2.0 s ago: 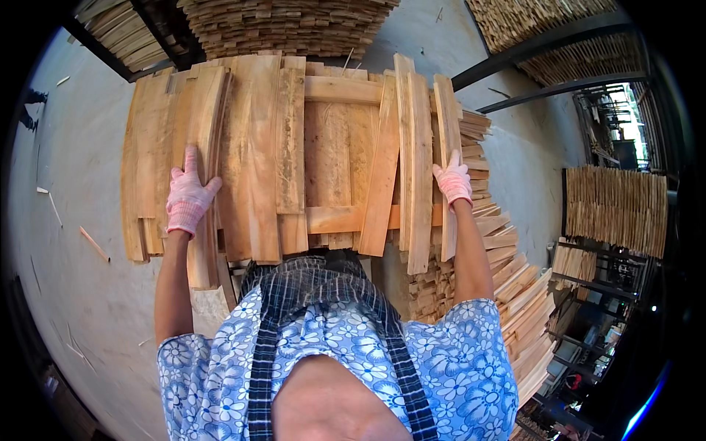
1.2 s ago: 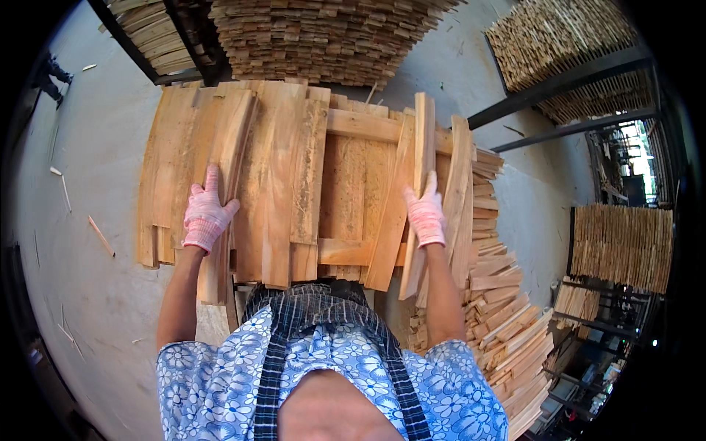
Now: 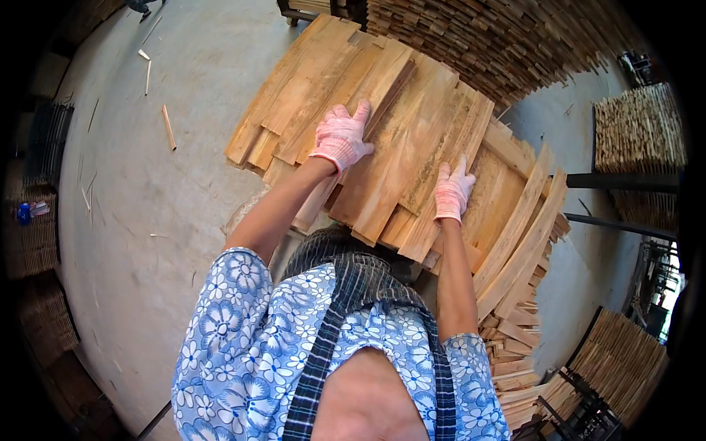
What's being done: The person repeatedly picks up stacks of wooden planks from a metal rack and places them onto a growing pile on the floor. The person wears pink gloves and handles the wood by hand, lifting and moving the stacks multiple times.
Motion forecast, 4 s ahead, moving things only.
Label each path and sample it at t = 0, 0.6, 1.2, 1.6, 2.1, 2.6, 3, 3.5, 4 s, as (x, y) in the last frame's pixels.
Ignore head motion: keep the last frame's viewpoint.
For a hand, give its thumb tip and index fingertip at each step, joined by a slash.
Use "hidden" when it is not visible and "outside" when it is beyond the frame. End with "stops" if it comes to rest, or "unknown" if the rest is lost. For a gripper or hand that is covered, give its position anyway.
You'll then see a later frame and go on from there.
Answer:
small bundle of wooden planks: (355, 135) (457, 168) (394, 132) (440, 143) (507, 218) (505, 178) (300, 216) (323, 219) (319, 213)
thin bundle of wooden planks: (527, 248) (527, 248) (527, 248) (527, 248) (540, 250) (526, 235) (495, 179) (430, 109) (402, 40)
single wooden plank: (450, 182) (465, 215) stops
left hand: (366, 145)/(357, 102) (467, 159)/(458, 124) (395, 143)/(394, 109) (433, 152)/(427, 120) (509, 228)/(512, 194) (514, 172)/(488, 121) (280, 184)/(289, 179) (315, 209)/(304, 208) (332, 208)/(318, 210)
right hand: (441, 164)/(463, 155) (479, 132)/(485, 128) (461, 149)/(490, 151) (494, 185)/(513, 185) (532, 228)/(552, 223) (524, 208)/(544, 197) (496, 148)/(514, 138) (452, 140)/(454, 103) (417, 68)/(410, 36)

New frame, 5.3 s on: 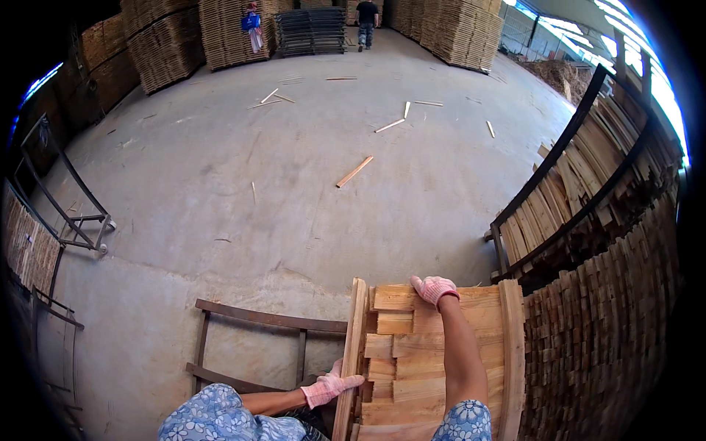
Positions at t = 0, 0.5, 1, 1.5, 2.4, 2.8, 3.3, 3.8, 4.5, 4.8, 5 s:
small bundle of wooden planks: (351, 364) (357, 356) (383, 354) (404, 376) outside stops
left hand: (359, 380)/(339, 361) (372, 369)/(351, 349) (383, 359)/(399, 338) (383, 383)/(411, 370) outside unknown
right hand: (414, 277)/(424, 288) (418, 278)/(423, 284) (364, 415)/(396, 378) (386, 426)/(414, 408) outside outside unknown

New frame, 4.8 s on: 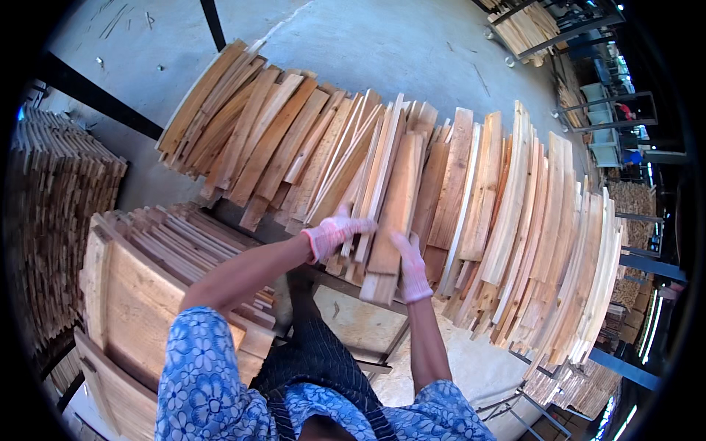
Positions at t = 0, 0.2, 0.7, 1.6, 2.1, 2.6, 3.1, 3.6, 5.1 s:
large bundle of wooden planks: (386, 198) (379, 241) (345, 264) (136, 334) (146, 320) (141, 340) (139, 370) (141, 360) (161, 244)
left hand: (375, 229)/(351, 209) (366, 277)/(342, 255) (349, 324)/(303, 273) (174, 357)/(170, 355) (139, 341)/(136, 351) (140, 343)/(134, 347) (148, 363)/(141, 370) (157, 344)/(130, 340) (151, 230)/(140, 208)
right hand: (395, 239)/(399, 230) (405, 273)/(387, 267) (402, 279)/(367, 264) (147, 313)/(143, 286) (198, 194)/(202, 142) (173, 226)/(163, 178) (222, 169)/(221, 133) (138, 299)/(113, 262) (139, 182)/(150, 143)

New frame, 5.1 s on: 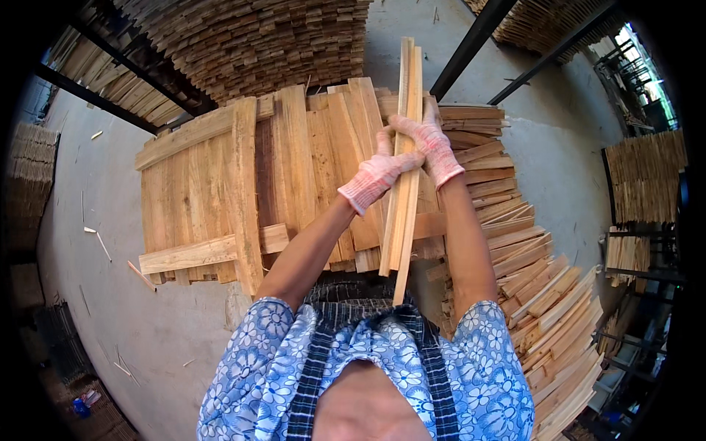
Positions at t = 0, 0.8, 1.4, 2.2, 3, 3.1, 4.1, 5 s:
large bundle of wooden planks: (405, 171) (365, 171) (375, 172) (380, 182) (381, 200) stops
large bundle of pale wooden planks: hidden hidden hidden (538, 367) (542, 375) (542, 372) (532, 341) (498, 365)
left hand: (416, 158)/(386, 132) (340, 151)/(321, 132) (362, 203)/(360, 176) (361, 189)/(360, 159) (503, 366)/(501, 340) (504, 366)/(502, 341) (530, 345)/(513, 317) (479, 358)/(474, 339)
right hand: (410, 120)/(419, 107) (380, 119)/(386, 101) (368, 137)/(387, 119) (411, 253)/(430, 243) (532, 396)/(543, 404) (534, 391)/(545, 400) (524, 366)/(538, 368) (478, 371)/(482, 362)

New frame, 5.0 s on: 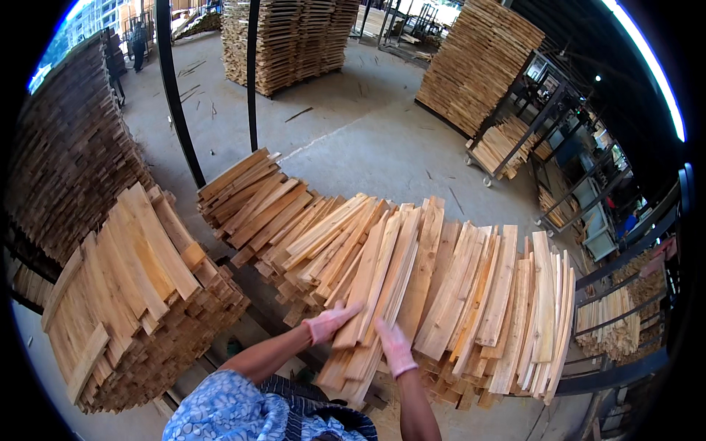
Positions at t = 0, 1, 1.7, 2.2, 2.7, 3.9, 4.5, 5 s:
large bundle of pale wooden planks: (377, 298) (114, 265) (114, 274) (85, 296) (108, 288) (94, 305) (112, 272) (79, 288)
thin bundle of yellowish planks: hidden hidden hidden (165, 271) (165, 271) (128, 266) (166, 244) (172, 245)
left hand: (362, 312)/(355, 304) (136, 288)/(114, 284) (136, 286)/(119, 297) (104, 301)/(99, 305) (137, 299)/(115, 294) (102, 294)/(94, 290) (136, 270)/(117, 256) (102, 293)/(86, 277)
right hand: (375, 322)/(383, 315) (142, 269)/(153, 255) (146, 271)/(141, 240) (164, 219)/(169, 197) (186, 241)/(191, 218) (123, 277)/(128, 245) (169, 267)/(169, 232) (172, 264)/(173, 236)

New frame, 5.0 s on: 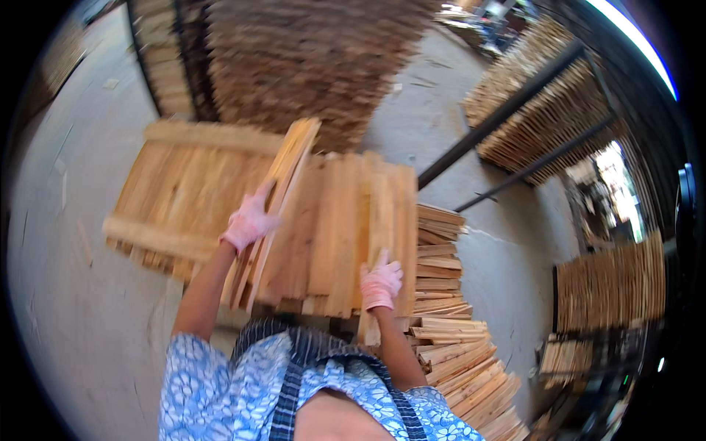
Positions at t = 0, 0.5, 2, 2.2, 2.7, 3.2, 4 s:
large bundle of pale wooden planks: (270, 209) (179, 186) (181, 260) (215, 312) (287, 303) (312, 305) (295, 270)
thin bundle of yellowish planks: (378, 254) (367, 211) (322, 175) stops
left hand: (278, 222)/(268, 181) (196, 198)/(185, 172) (177, 253)/(177, 250) (205, 303)/(213, 303) (282, 294)/(291, 289) (310, 297)/(318, 294) (213, 269)/(218, 249)
right hand: (363, 265)/(386, 248) (379, 253)/(387, 221) (388, 205)/(404, 187) (377, 229)/(392, 228) (367, 220)/(379, 222) (362, 229)/(373, 221) (336, 294)/(331, 265)

